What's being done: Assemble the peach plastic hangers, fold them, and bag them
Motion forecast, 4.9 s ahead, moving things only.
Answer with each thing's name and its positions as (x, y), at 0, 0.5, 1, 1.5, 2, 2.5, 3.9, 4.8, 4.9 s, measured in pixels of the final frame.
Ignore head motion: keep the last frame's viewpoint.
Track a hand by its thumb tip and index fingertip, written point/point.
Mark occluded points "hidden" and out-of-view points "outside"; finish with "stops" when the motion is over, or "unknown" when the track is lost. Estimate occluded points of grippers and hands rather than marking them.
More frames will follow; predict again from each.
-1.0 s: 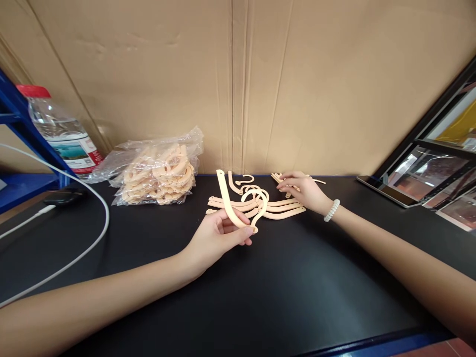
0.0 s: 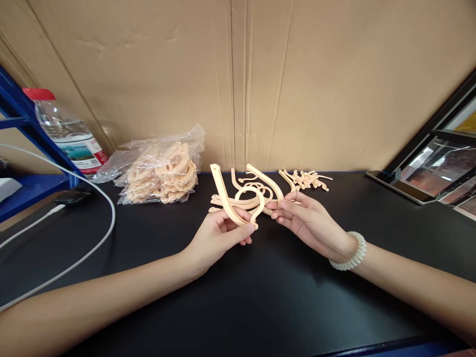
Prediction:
peach plastic hanger arm: (227, 206) (223, 216) (226, 219) (225, 223) (227, 219) (229, 214) (239, 232) (244, 221) (246, 222)
peach plastic hanger hook: (257, 196) (254, 209) (253, 220) (249, 232) (253, 219) (254, 205) (253, 201) (249, 199) (249, 198)
peach plastic hanger arm: (272, 184) (287, 197) (287, 205) (292, 215) (286, 215) (286, 209) (285, 223) (280, 217) (279, 217)
left hand: (260, 227)/(255, 226) (262, 232)/(257, 229) (265, 241)/(260, 239) (263, 246)/(259, 242) (265, 241)/(256, 241) (265, 235)/(255, 232) (240, 224)/(243, 223) (235, 229)/(244, 227) (234, 229)/(244, 227)
right hand: (282, 199)/(284, 201) (268, 222)/(265, 218) (266, 236)/(263, 226) (263, 243)/(261, 236) (263, 247)/(259, 237) (261, 239)/(260, 233) (300, 220)/(300, 222) (296, 211)/(295, 217) (296, 210)/(296, 216)

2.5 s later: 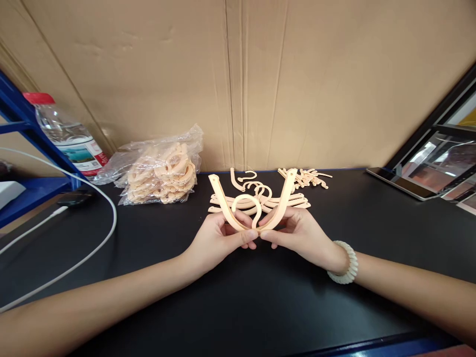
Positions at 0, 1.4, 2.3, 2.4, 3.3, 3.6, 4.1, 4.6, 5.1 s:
peach plastic hanger arm: (228, 213) (239, 230) (243, 220) (245, 220) (232, 217) stops
peach plastic hanger arm: (283, 207) (284, 222) (279, 215) (279, 215) (284, 212) (284, 212) (284, 212) hidden hidden
peach plastic hanger arm: (234, 181) (234, 181) (234, 181) (234, 181) (236, 183) (231, 178) (224, 168) (245, 219) (239, 216)
peach plastic hanger hook: (250, 176) (250, 176) (250, 176) (250, 176) (251, 175) (258, 165) (272, 146) (271, 199) (282, 192)
left hand: (263, 234)/(253, 231) (238, 223)/(241, 221) (234, 228)/(243, 225) (233, 227)/(243, 226) (239, 178)/(236, 174) unknown
right hand: (258, 237)/(258, 231) (298, 218)/(299, 220) (295, 209)/(294, 215) (295, 208)/(295, 214) (264, 174)/(256, 175) (245, 177)/(247, 174) (276, 153)/(272, 150) (275, 210)/(267, 196) (278, 213)/(283, 189)

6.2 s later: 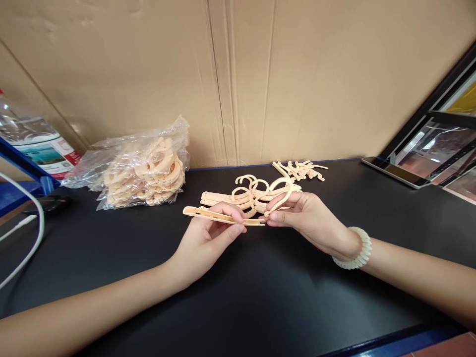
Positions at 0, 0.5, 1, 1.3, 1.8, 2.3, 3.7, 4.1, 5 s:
peach plastic hanger arm: (223, 217) (224, 219) (226, 225) (229, 223) (230, 223) (227, 214) (213, 211) (213, 210) (217, 219)
peach plastic hanger hook: (283, 191) (277, 200) (277, 203) (276, 203) (270, 207) (253, 203) (237, 197) (237, 198) (241, 213)
peach plastic hanger arm: (282, 171) (282, 171) (282, 171) (282, 171) (282, 171) (282, 171) (290, 167) (278, 173) (264, 178)
left hand: (246, 226)/(245, 229) (245, 226)/(244, 229) (246, 231)/(246, 236) (250, 232)/(247, 233) (250, 228)/(237, 222) (256, 235)/(252, 230) (249, 226)/(243, 225) (251, 228)/(245, 228) (255, 237)/(248, 233)
right hand: (269, 219)/(269, 212) (264, 225)/(261, 222) (261, 229)/(263, 226) (261, 227)/(264, 227) (258, 229)/(258, 234) (261, 220)/(256, 209) (306, 167)/(304, 166) (293, 182)/(285, 181) (267, 203)/(267, 204)

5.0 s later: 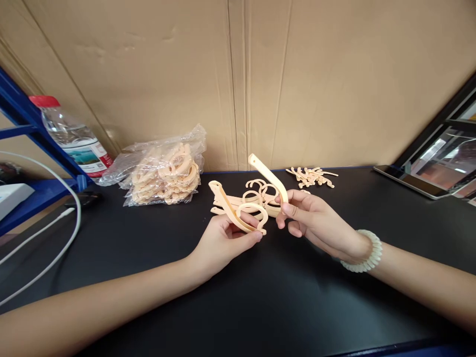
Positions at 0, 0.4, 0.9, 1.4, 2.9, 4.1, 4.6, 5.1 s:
peach plastic hanger arm: (234, 216) (230, 219) (230, 221) (230, 222) (230, 219) (232, 211) (242, 234) (230, 217)
peach plastic hanger hook: (257, 211) (256, 218) (257, 219) (254, 223) (254, 219) (255, 201) (271, 203) (256, 197)
peach plastic hanger arm: (276, 181) (291, 201) (281, 199) (284, 199) (280, 208) (296, 211) (293, 226) (292, 222)
left hand: (267, 236)/(260, 232) (268, 236)/(264, 234) (269, 238)/(266, 235) (267, 238)/(268, 236) (265, 238)/(262, 237) (266, 228)/(254, 227) (232, 199)/(222, 215) (274, 281)/(277, 242)
right hand: (279, 204)/(278, 205) (271, 225)/(264, 219) (269, 227)/(263, 220) (271, 227)/(264, 219) (267, 235)/(265, 231) (287, 224)/(288, 219) (304, 216)/(303, 218) (309, 216)/(306, 219)

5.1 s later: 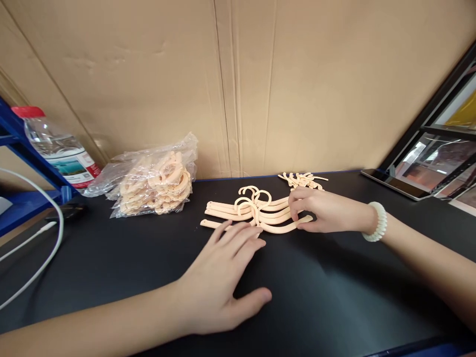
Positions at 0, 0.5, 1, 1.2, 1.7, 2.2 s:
peach plastic hanger arm: (229, 216) (225, 218) (220, 210) (220, 207) (220, 202) (220, 199)
peach plastic hanger arm: (277, 219) (275, 213) (264, 203) (264, 200) (273, 198) (264, 200)
peach plastic hanger arm: (222, 226) (209, 227) (210, 217) (210, 214) (211, 209) (223, 204)
peach plastic hanger hook: (248, 204) (246, 195) (246, 187) stops
peach plastic hanger arm: (284, 229) (277, 219) (267, 210) (267, 207) (274, 204) (265, 206)
peach plastic folding hanger: (254, 204) (253, 200) (252, 192) (251, 190) stops
peach plastic folding hanger: (257, 209) (255, 205) (253, 196) (252, 194) stops
left hand: (266, 292)/(269, 250) (260, 273)/(259, 233) (257, 269)/(256, 223) (253, 260)/(254, 218) (251, 252)/(254, 215) (253, 239)/(247, 208)
right hand: (301, 222)/(298, 225) (298, 207)/(295, 212) (264, 228)/(266, 197) (264, 223)/(265, 194) (294, 183)/(289, 186) (269, 208)/(267, 190)

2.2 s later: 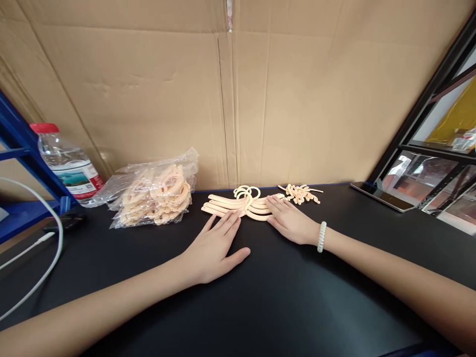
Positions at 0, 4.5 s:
peach plastic hanger arm: (260, 211) (271, 210)
peach plastic hanger arm: (222, 215) (234, 216)
left hand: (249, 249)/(244, 220) (232, 240)/(240, 221)
right hand: (265, 219)/(263, 202) (301, 176)/(298, 174)

